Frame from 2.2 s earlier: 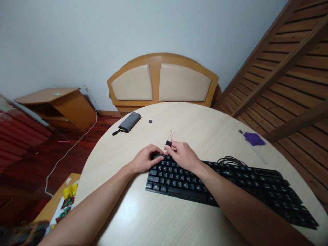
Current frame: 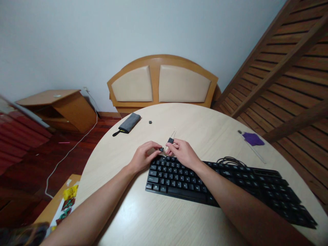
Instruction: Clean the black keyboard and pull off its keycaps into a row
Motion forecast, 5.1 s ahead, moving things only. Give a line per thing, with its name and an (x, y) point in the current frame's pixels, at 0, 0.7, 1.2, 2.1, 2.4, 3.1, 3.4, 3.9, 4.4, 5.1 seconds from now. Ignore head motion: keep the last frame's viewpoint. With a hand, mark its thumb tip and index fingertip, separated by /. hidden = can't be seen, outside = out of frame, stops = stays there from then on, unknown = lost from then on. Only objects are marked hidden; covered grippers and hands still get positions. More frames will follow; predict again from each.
black keycap: (162, 149) (157, 126) (155, 122) stops
left hand: (160, 152)/(162, 149) (156, 128)/(157, 126) (154, 123)/(155, 122) (152, 123)/(154, 122) (152, 124)/(153, 121) (150, 124)/(152, 120) (150, 124)/(152, 120) (157, 129)/(160, 124) (160, 156)/(168, 154) (163, 155)/(167, 156)

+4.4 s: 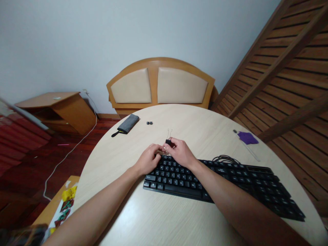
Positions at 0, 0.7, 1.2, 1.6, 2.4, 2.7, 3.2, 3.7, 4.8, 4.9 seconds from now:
black keyboard: (215, 181) (215, 181) (215, 181) (210, 179) stops
left hand: (158, 156)/(165, 153) (160, 154)/(165, 155) (162, 153)/(163, 156) (159, 151)/(162, 153) (163, 155)/(163, 153) (163, 154)/(163, 148) (163, 154)/(164, 150) (163, 154)/(166, 152) (164, 157)/(167, 154) (164, 157)/(167, 154)

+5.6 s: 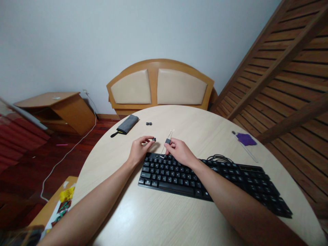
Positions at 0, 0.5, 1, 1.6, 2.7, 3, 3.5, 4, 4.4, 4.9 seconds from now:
black keycap: (154, 139) (157, 124) (154, 123) stops
left hand: (154, 141)/(154, 138) (157, 125)/(157, 124) (154, 124)/(154, 123) (153, 124)/(153, 122) (158, 152)/(163, 149) (157, 151)/(162, 152) (157, 151)/(161, 153) (158, 151)/(162, 153) (158, 151)/(161, 154) (164, 154)/(163, 155)

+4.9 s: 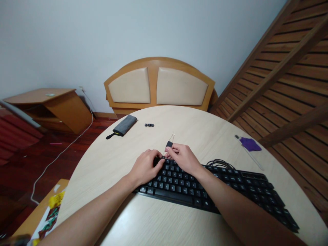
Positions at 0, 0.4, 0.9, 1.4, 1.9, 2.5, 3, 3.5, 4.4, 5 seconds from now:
black keycap: hidden (164, 156) (165, 157) (167, 158) (167, 159) (160, 142) (158, 124) (155, 125) stops
left hand: (163, 159)/(162, 160) (164, 158)/(163, 157) (164, 160)/(165, 157) (165, 161)/(168, 157) (166, 162)/(169, 157) (159, 145)/(161, 142) (158, 126)/(159, 124) (155, 126)/(156, 124) stops

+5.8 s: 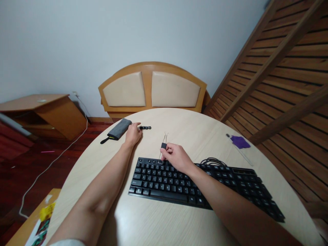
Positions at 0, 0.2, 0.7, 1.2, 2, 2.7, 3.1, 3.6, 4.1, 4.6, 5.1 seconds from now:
wire keycap puller with black grip: (163, 146) (164, 146) (163, 146) (164, 146) (164, 146) (167, 144) (165, 146) (163, 147) (162, 148) (162, 149) (159, 153)
left hand: (139, 130)/(141, 124) (139, 129)/(141, 124) (140, 128)/(142, 125) (149, 129)/(151, 125) (150, 128)/(151, 127) (154, 136)/(155, 130) (154, 157)/(156, 154) (149, 159)/(156, 158) (154, 160)/(157, 161) stops
right hand: (160, 149)/(162, 156) (160, 149)/(162, 155) (161, 149)/(162, 155) (160, 149)/(162, 155) (160, 149)/(162, 155) (164, 147)/(162, 145) (162, 149)/(160, 147) (160, 149)/(158, 152) (159, 151)/(159, 154) (159, 151)/(161, 157) (157, 157)/(160, 161)

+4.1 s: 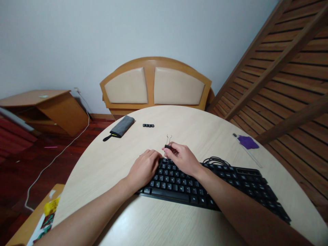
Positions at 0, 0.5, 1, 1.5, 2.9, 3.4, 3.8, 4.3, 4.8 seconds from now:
wire keycap puller with black grip: (168, 147) (167, 148) (164, 153) (166, 152) (170, 144) stops
black keycap: hidden hidden hidden hidden (163, 157) (164, 158) (165, 159) (162, 154) (157, 127)
left hand: (158, 160)/(162, 160) (158, 159)/(161, 160) (159, 159)/(161, 160) (159, 158)/(160, 160) (161, 160)/(161, 158) (161, 161)/(163, 157) (163, 162)/(166, 159) (160, 157)/(163, 153) (157, 129)/(158, 127)
right hand: (164, 150)/(163, 153) (164, 151)/(166, 157) (162, 156)/(165, 160) (163, 155)/(166, 160) (165, 147)/(162, 151) (165, 149)/(163, 154) (165, 148)/(166, 154) stops

